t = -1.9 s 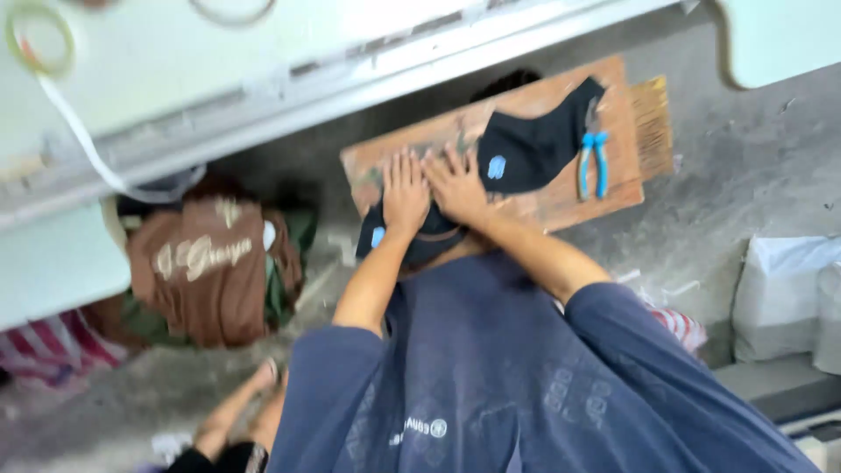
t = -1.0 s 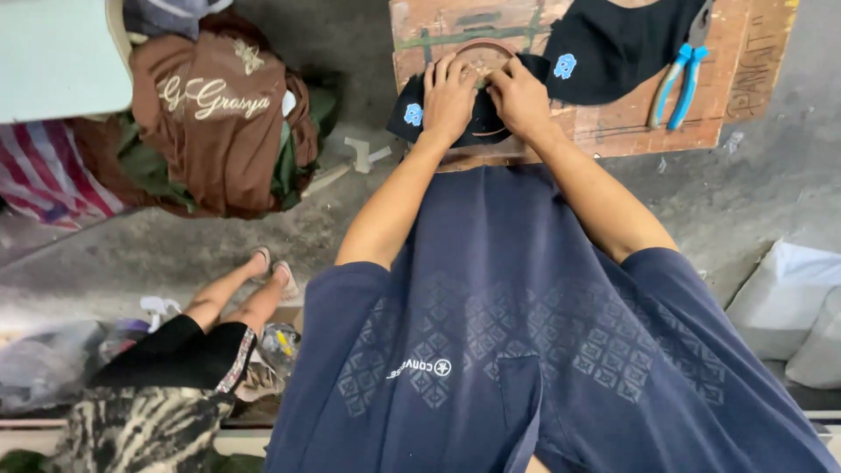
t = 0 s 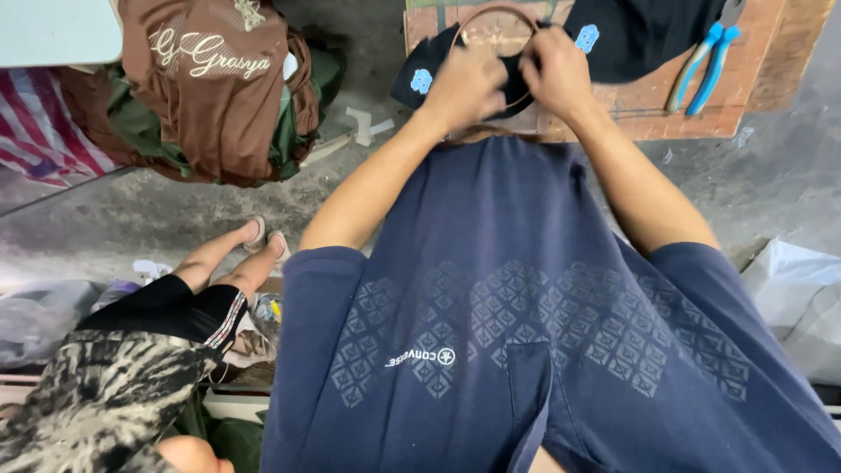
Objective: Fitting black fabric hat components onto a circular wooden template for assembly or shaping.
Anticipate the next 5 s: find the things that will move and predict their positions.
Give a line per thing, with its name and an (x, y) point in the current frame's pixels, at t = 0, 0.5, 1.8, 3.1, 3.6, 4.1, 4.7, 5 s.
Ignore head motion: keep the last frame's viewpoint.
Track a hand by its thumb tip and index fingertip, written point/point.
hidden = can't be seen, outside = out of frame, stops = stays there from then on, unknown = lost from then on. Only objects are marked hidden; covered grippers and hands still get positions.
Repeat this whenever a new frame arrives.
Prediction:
black fabric piece with blue logo: (480, 79) (486, 78) (469, 80) (481, 97) (489, 85) (495, 81) (475, 88) (480, 81)
left hand: (501, 101)/(494, 83) (490, 92)/(493, 95) (541, 71)/outside (456, 51)/(434, 53) (492, 53)/(494, 45) (496, 50)/(490, 27) (548, 74)/outside (546, 71)/outside
right hand: (528, 64)/(531, 59) (516, 85)/(520, 82) (534, 22)/(538, 29) (481, 28)/(489, 18) (510, 55)/(520, 53) (535, 23)/(552, 7) (537, 37)/(544, 37) (533, 24)/(552, 21)

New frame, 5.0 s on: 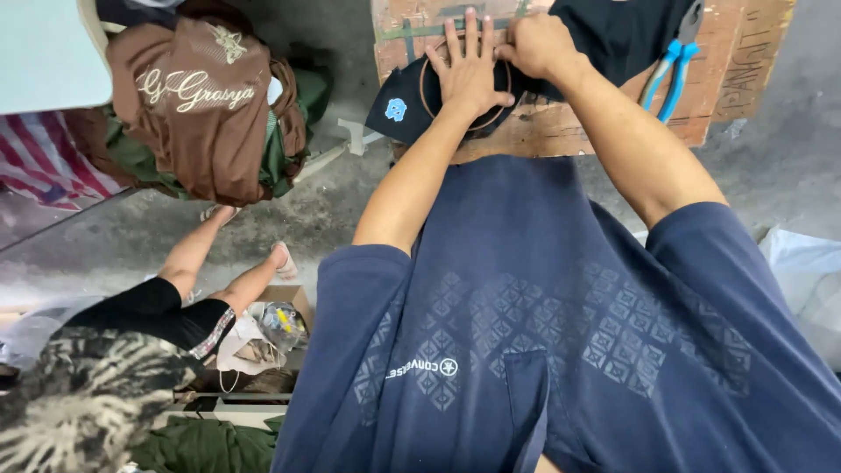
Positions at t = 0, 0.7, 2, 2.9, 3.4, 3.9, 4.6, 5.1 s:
left hand: (511, 93)/(485, 18) (511, 94)/(484, 21) (421, 57)/(416, 52) (404, 80)/(403, 65) (418, 85)/(417, 80) (443, 102)/(451, 91) (441, 75)/(444, 65) (508, 101)/(480, 32)
right hand: (497, 48)/(515, 44) (507, 50)/(514, 54) (479, 66)/(486, 35) (455, 92)/(446, 67) (444, 129)/(440, 127) (490, 117)/(489, 102) (470, 77)/(474, 73) unknown

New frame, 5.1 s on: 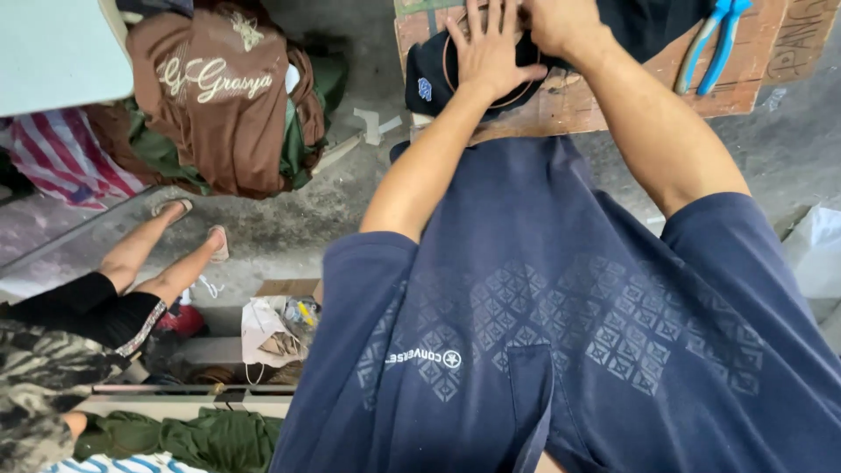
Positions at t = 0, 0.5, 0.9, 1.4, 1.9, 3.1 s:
left hand: (542, 65)/outside (530, 71)/(515, 2) (451, 50)/(431, 16) (454, 42)/(442, 9) (450, 49)/(444, 25) (538, 20)/(533, 18)

